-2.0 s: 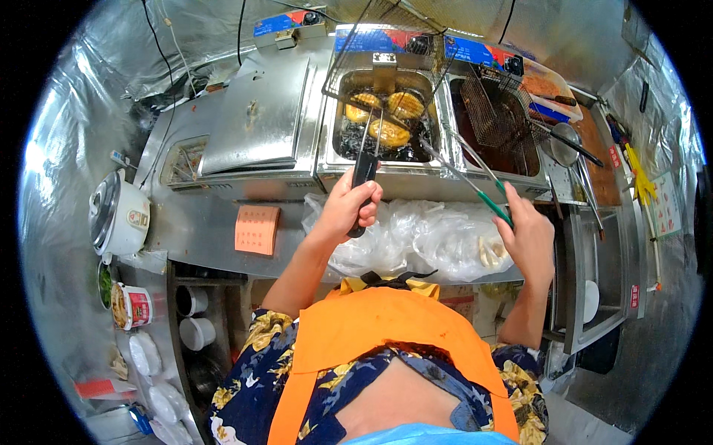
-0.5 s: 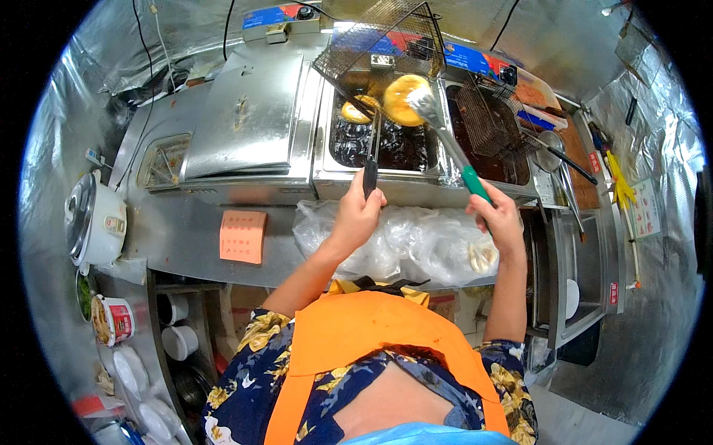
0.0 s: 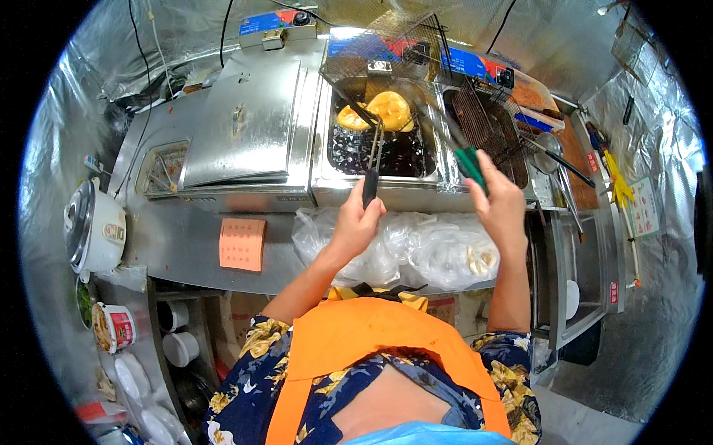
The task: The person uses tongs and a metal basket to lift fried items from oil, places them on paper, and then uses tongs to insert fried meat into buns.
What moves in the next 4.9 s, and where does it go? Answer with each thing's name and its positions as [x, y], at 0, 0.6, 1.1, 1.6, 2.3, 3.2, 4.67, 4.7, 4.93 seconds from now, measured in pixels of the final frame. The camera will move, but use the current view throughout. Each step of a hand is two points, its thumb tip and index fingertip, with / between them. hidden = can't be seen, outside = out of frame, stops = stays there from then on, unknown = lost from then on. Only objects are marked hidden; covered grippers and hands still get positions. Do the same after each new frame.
wire fryer basket with black handle: [384, 67] [365, 58] [360, 69] [374, 58] [355, 57] [378, 76] [392, 112] [393, 112] [384, 102]
metal tongs with green handle: [455, 139] [418, 123] [469, 145] [475, 161] [422, 151] [416, 136] [426, 95] [425, 95] [417, 106]
round golden fried bun: [389, 110] [372, 103] [372, 114] [388, 104] [372, 97] [363, 111] hidden hidden [362, 106]
round golden fried bun: [405, 125] [403, 112] [429, 96] [408, 73] [388, 64] [413, 91] [421, 81] [417, 81] [413, 87]
round golden fried bun: [354, 117] [354, 117] [354, 117] [354, 117] [384, 123] [386, 116] [420, 117] stops
left hand: [378, 201]/[375, 180] [366, 195]/[363, 184] [369, 199]/[367, 192] [383, 192]/[380, 173] [373, 186]/[368, 176] [384, 210]/[379, 196] [399, 75]/[408, 79] [397, 71]/[405, 75] [408, 113]/[419, 114]
right hand: [471, 181]/[481, 150] [445, 153]/[446, 139] [485, 198]/[488, 177] [493, 199]/[503, 169] [448, 186]/[450, 168] [460, 183]/[461, 150] [450, 113]/[445, 98] [449, 113]/[444, 98] [448, 123]/[445, 108]

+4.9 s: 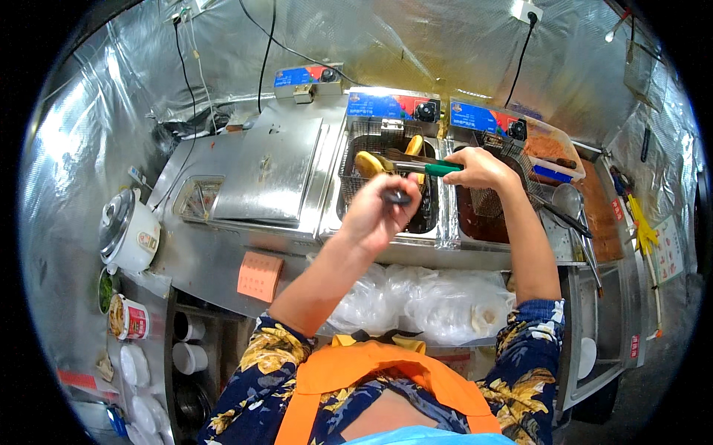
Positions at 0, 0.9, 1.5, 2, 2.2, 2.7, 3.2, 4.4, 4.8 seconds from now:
wire fryer basket with black handle: [390, 161] [380, 172] stops
metal tongs with green handle: [421, 165] [399, 162] [395, 152] [437, 173] [434, 157] [437, 169] [467, 219] [429, 141] [427, 146]
round golden fried bun: [369, 165] [355, 173] stops
round golden fried bun: [414, 147] [398, 153] [398, 153] [398, 153] [398, 153] [398, 153] [398, 153] [389, 156] [388, 159]
orange printed paper wrapper: [260, 276] [260, 276] [260, 276] [272, 277] [266, 281] [260, 263] [385, 270] [332, 284] [331, 279]
left hand: [396, 174]/[408, 175] [295, 301]/[303, 295] [283, 298]/[288, 293] [267, 276]/[270, 265] [260, 277]/[263, 273] [246, 265]/[248, 259] [375, 273]/[375, 267] [317, 292]/[316, 285] [317, 287]/[317, 281]
right hand: [448, 181]/[449, 166] [440, 172]/[440, 153] [437, 159]/[434, 142] [467, 184]/[462, 155] [461, 182]/[463, 154] [463, 195]/[466, 170] [439, 276]/[445, 258] [454, 153]/[461, 140] [453, 156]/[462, 141]

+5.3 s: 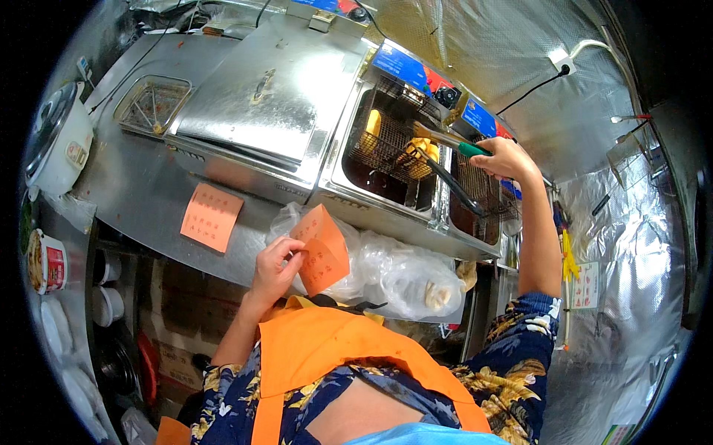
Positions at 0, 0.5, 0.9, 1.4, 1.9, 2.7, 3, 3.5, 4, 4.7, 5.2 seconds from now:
metal tongs with green handle: [448, 140] [455, 142] [451, 148] [449, 149] [437, 130] [465, 144] [482, 249] [407, 260] [411, 260] [395, 261] [391, 263]
round golden fried bun: [419, 147] [418, 143] [418, 136] [412, 134] [404, 115] [441, 106] [468, 199] [383, 212] [348, 229] [345, 238] [354, 236]
orange printed paper wrapper: [321, 247] [324, 247] [323, 246] [323, 244] [321, 249] [347, 240] [356, 229] [369, 223] [354, 250] [344, 255] [353, 250]
left hand: [302, 255]/[301, 247] [303, 251]/[302, 245] [303, 251]/[302, 245] [304, 249]/[304, 243] [302, 250]/[301, 245] [320, 240]/[322, 231] [322, 223]/[325, 216] [334, 226]/[342, 219] [342, 258]/[334, 193] [333, 261]/[332, 203] [340, 256]/[343, 201]
right hand: [474, 162]/[481, 151] [485, 169]/[492, 157] [479, 174]/[483, 161] [474, 174]/[477, 167] [458, 157]/[463, 145] [482, 188]/[481, 170] [487, 302]/[490, 278] [438, 302]/[436, 277] [436, 304]/[437, 273] [432, 307]/[442, 307] [424, 299]/[433, 298]

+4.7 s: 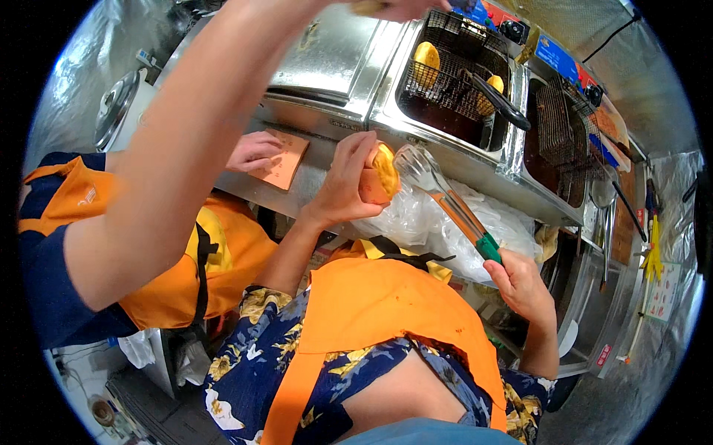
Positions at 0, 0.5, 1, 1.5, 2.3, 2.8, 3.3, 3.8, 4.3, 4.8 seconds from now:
metal tongs with green handle: [451, 206] [447, 208] [451, 204] [445, 193] [417, 209] [430, 204] [571, 211] [527, 93] [519, 65] [509, 62]
round golden fried bun: [385, 170] [402, 170] [398, 174] [400, 183] [381, 168] [268, 127] [214, 149] stops
round golden fried bun: [490, 93] [490, 93] [490, 93] [490, 93] [490, 93] [490, 93] [490, 93] [506, 90] [476, 54] [469, 46]
orange printed paper wrapper: [374, 184] [395, 180] [393, 183] [393, 190] [396, 174] [264, 134] [213, 162] stops
orange printed paper wrapper: [281, 159] [281, 159] [281, 159] [281, 159] [281, 159] [281, 159] [273, 167] [278, 158] [303, 166] [341, 178]
left hand: [384, 200]/[377, 136] [394, 197]/[393, 135] [377, 195]/[384, 141] [385, 199]/[389, 154] [391, 186]/[340, 137] [289, 143]/[239, 122] [260, 161]/[255, 142] [264, 163]/[264, 158] [291, 182]/[294, 177] [322, 192]/[325, 186]
right hand: [487, 266]/[500, 270] [479, 254]/[492, 257] [484, 255]/[499, 254] [482, 241]/[501, 237] [471, 269]/[461, 225] [474, 258]/[478, 210] [575, 285]/[596, 246] [559, 128]/[566, 121] [549, 102]/[547, 79] [537, 89]/[537, 75]

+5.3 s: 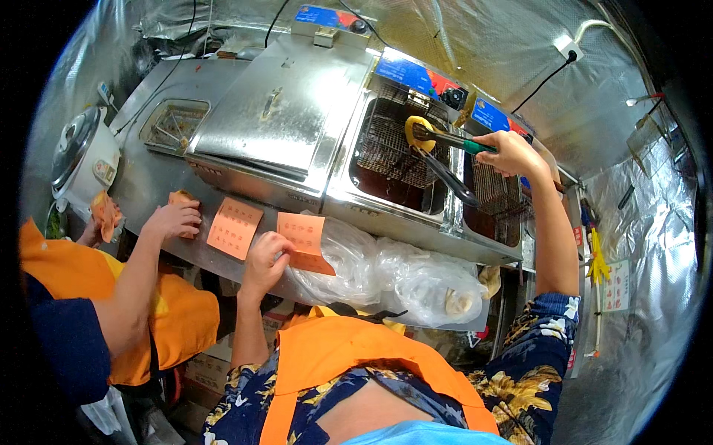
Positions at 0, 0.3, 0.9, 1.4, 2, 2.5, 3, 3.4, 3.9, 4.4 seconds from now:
metal tongs with green handle: [451, 140] [491, 152] [456, 270] [414, 273] [417, 279] [409, 262] [406, 264] [406, 260] [405, 260] [392, 269]
round golden fried bun: [420, 133] [453, 115] [424, 218] [379, 219] [338, 231] [317, 239] [322, 238] [327, 237] [329, 238] [342, 233]
orange printed paper wrapper: [303, 243] [322, 237] [396, 238] [380, 240] [357, 252] [349, 255] [345, 254] [345, 252] [338, 253] [343, 247]
left hand: [286, 254]/[289, 249] [302, 248]/[303, 244] [351, 234]/[355, 227] [344, 241]/[348, 233] [362, 263]/[338, 198] [348, 278]/[316, 199] [338, 266]/[318, 204] [340, 261]/[324, 201] [341, 263]/[325, 201] [351, 255]/[332, 199]
right hand: [482, 157]/[478, 140] [518, 200]/[515, 177] [474, 326]/[479, 298] [444, 319]/[443, 291] [447, 331]/[454, 294] [448, 320]/[455, 319] [446, 318]/[457, 317] [448, 315]/[462, 315] [449, 316]/[464, 316] [427, 310]/[441, 313]

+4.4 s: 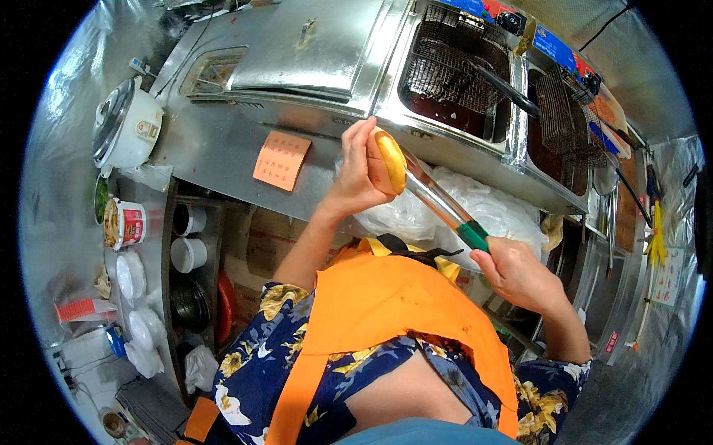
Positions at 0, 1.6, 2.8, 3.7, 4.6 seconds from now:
metal tongs with green handle: [441, 202] [449, 185] [402, 196] [376, 183] [572, 280]
round golden fried bun: [390, 161] [396, 174] [364, 164] [237, 154] [238, 130]
orange printed paper wrapper: [379, 169] [382, 175] [363, 173] [244, 166] [234, 138]
left hand: [398, 186]/[374, 120] [383, 187]/[382, 142] [378, 185]/[325, 137] [264, 164]/[221, 152] [254, 127]/[260, 134]
right hand: [476, 255]/[491, 261] [492, 232]/[511, 235] [447, 241]/[436, 200] [424, 233]/[419, 184] [550, 316]/[550, 299]

